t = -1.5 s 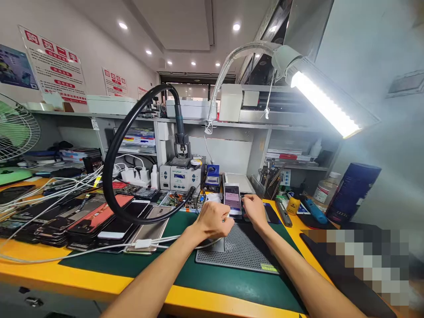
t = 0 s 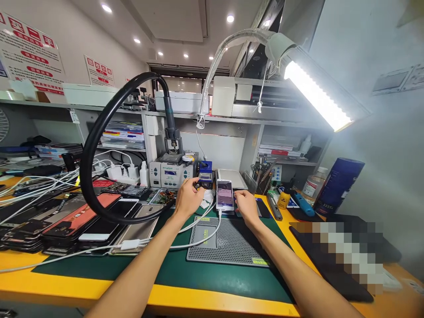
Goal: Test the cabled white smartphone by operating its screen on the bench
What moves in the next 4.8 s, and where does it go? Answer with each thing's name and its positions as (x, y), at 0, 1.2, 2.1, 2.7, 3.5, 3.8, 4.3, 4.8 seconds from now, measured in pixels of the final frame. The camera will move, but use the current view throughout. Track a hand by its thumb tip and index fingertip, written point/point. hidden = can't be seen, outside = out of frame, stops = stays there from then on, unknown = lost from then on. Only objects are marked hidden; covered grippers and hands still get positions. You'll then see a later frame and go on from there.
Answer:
left hand: (201, 189)/(201, 182) (208, 195)/(212, 195) (209, 207)/(212, 208) (210, 207)/(212, 210) (210, 206)/(212, 209) (210, 206)/(212, 209) (212, 206)/(216, 204) (213, 206)/(217, 205)
right hand: (237, 195)/(232, 195) (234, 199)/(226, 195) (238, 194)/(234, 195) (227, 201)/(235, 201) (236, 195)/(243, 200) (239, 195)/(245, 198) (235, 198)/(244, 199) unknown

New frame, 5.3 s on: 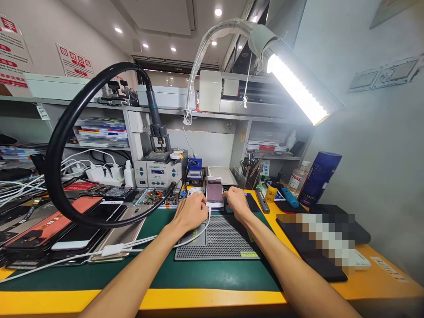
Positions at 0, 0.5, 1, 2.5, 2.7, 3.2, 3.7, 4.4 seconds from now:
left hand: (202, 204)/(206, 205) (202, 204)/(206, 205) (202, 204)/(206, 204) (202, 199)/(206, 199) (202, 201)/(208, 200) (206, 208)/(212, 200) (203, 205)/(207, 195) (203, 205)/(207, 198)

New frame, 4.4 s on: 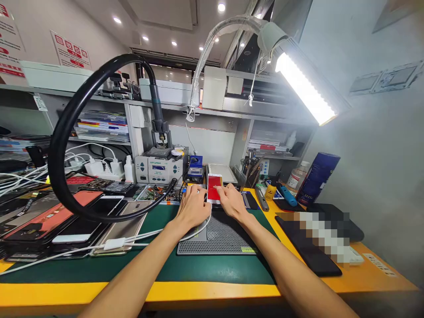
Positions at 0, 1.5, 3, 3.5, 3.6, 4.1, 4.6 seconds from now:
left hand: (204, 202)/(208, 195) (217, 205)/(212, 196) (220, 209)/(210, 194) (220, 214)/(219, 196) (221, 215)/(218, 197) (219, 208)/(214, 194) (219, 210)/(212, 190)
right hand: (219, 187)/(215, 193) (228, 187)/(225, 185) stops

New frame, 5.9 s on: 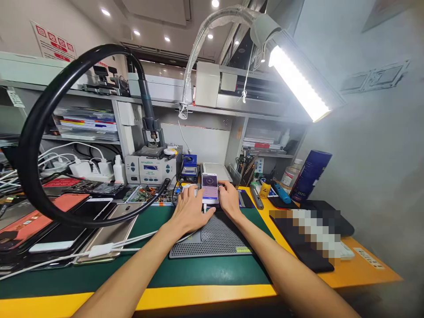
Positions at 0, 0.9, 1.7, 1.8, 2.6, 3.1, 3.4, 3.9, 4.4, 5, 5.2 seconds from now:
left hand: (212, 207)/(204, 190) (211, 204)/(206, 189) (194, 196)/(200, 185) (193, 195)/(200, 185) (197, 188)/(198, 173) (197, 195)/(201, 185) (194, 193)/(199, 187) (195, 195)/(202, 199) stops
right hand: (222, 187)/(217, 182) (224, 183)/(225, 188) (256, 163)/(226, 164) (258, 163)/(225, 165) (271, 164)/(227, 166) (224, 172)/(216, 187) (221, 180)/(214, 188) (218, 183)/(212, 190) (217, 184)/(212, 193) (222, 179)/(215, 188) (225, 179)/(217, 187)

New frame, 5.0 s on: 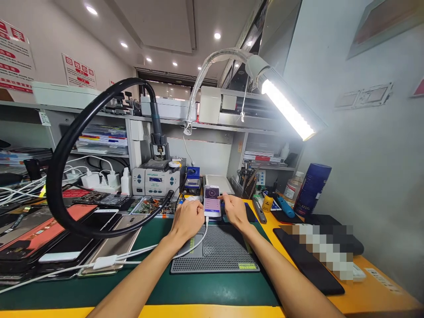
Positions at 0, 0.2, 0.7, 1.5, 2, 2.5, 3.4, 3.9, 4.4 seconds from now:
left hand: (199, 208)/(204, 212) (198, 209)/(204, 212) (197, 207)/(203, 207) (198, 208)/(204, 208) (199, 210)/(205, 209) (198, 210)/(204, 210) (210, 215)/(208, 213) stops
right hand: (224, 192)/(217, 200) (226, 191)/(219, 200) (229, 191)/(221, 203) (227, 193)/(226, 208) (219, 198)/(229, 208) (216, 199)/(228, 208) (225, 194)/(218, 198) (226, 190)/(219, 191) (221, 196)/(219, 190)

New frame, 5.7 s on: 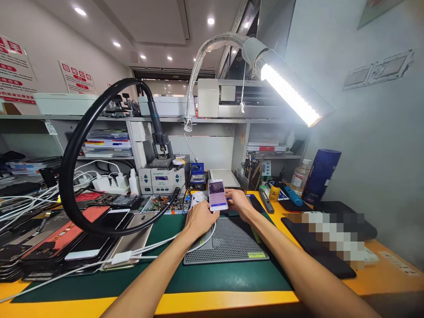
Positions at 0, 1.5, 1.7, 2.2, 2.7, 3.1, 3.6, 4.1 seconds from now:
left hand: (216, 211)/(213, 212) (218, 213)/(210, 214) (218, 212)/(209, 215) (219, 214)/(211, 220) (219, 215)/(211, 220) (218, 215)/(211, 220) (218, 215)/(212, 221) (209, 210)/(207, 216)
right hand: (225, 197)/(218, 193) (224, 196)/(218, 195) (225, 196)/(219, 193) (230, 189)/(226, 185) (227, 188)/(224, 183) (228, 190)/(223, 186) (228, 189)/(224, 184) (236, 187)/(228, 188)

